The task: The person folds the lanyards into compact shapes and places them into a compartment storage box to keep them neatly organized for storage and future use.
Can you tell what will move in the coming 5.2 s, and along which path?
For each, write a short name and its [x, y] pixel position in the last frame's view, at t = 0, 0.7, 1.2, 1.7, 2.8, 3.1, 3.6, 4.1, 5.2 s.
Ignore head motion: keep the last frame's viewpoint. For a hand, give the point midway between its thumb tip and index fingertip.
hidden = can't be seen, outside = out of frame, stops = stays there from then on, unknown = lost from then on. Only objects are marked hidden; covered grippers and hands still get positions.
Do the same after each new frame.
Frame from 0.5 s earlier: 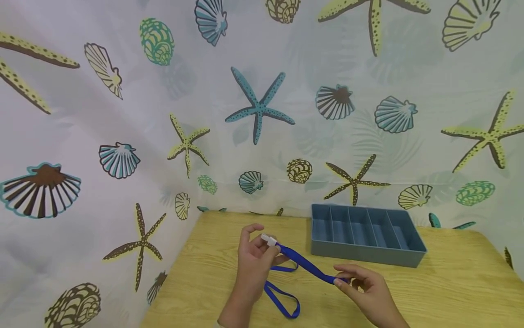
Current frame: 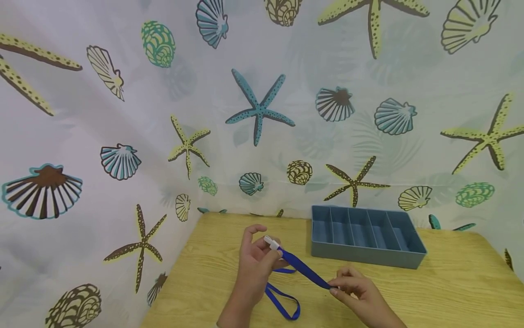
blue lanyard with white clip: [300, 265] [310, 279] [312, 277] [306, 288] [305, 295] [301, 283] [303, 276] [305, 272] [308, 270]
left hand: [275, 235] [300, 252] [304, 254] [298, 250] [302, 261] [293, 253] [288, 250] [291, 250] [295, 252]
right hand: [328, 279] [322, 264] [317, 264] [305, 284] [304, 294] [308, 294] [313, 292] [318, 278] [321, 273]

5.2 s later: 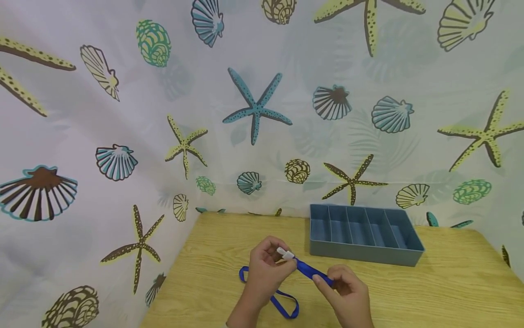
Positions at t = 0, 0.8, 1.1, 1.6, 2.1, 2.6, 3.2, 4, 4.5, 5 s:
blue lanyard with white clip: [306, 269] [310, 258] [311, 257] [311, 260] [312, 263] [311, 261] [310, 257] [314, 262] stops
left hand: [292, 251] [294, 246] [294, 245] [295, 247] [301, 250] [298, 249] [294, 247] [303, 253] stops
right hand: [319, 272] [319, 256] [321, 253] [321, 250] [319, 255] [318, 256] [320, 255] [323, 259] [320, 262] [318, 263]

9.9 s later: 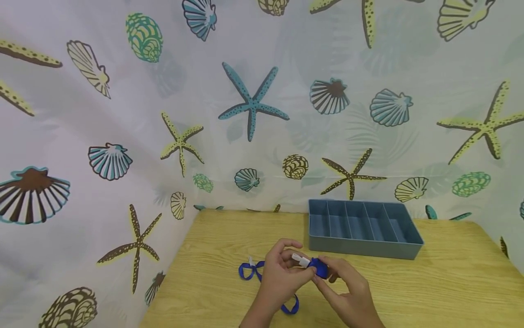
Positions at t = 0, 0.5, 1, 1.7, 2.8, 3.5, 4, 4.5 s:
blue lanyard with white clip: [315, 266] [316, 267] [316, 268] [314, 270] [321, 270] stops
left hand: [308, 252] [309, 252] [310, 252] [316, 253] [317, 249] [322, 254] [324, 255] [316, 246]
right hand: [316, 263] [317, 261] [316, 267] [318, 268] [323, 269] stops

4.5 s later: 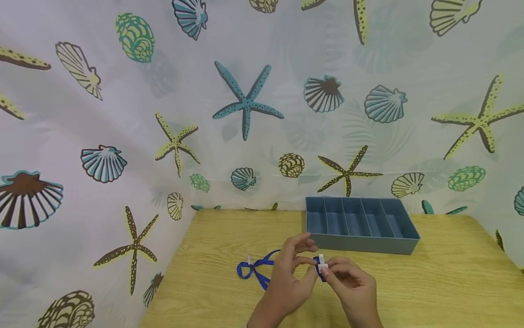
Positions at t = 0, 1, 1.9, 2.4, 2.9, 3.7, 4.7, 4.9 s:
blue lanyard with white clip: [321, 268] [319, 266] [330, 260] [332, 262] [332, 261] [331, 224] [323, 220] [314, 224]
left hand: [312, 244] [310, 243] [318, 249] [316, 233] stops
right hand: [323, 267] [320, 264] [330, 258] [332, 260] [332, 258] [328, 224] [318, 219] [317, 218]

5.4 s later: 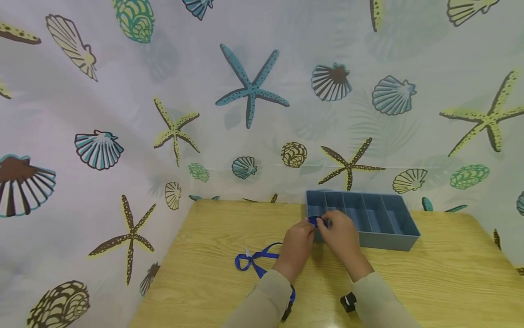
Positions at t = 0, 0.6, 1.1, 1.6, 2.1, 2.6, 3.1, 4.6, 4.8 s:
blue lanyard with white clip: [259, 264] [259, 264] [259, 264] [259, 264] [259, 264] [269, 272] [270, 271] [304, 280] [307, 281]
left hand: [314, 225] [313, 225] [306, 232] [287, 237] [262, 241] [256, 246] [257, 252] [304, 239] [304, 239]
right hand: [318, 219] [320, 229] [318, 237] [322, 242] [323, 250] [323, 253] [322, 254] [302, 242] [302, 244]

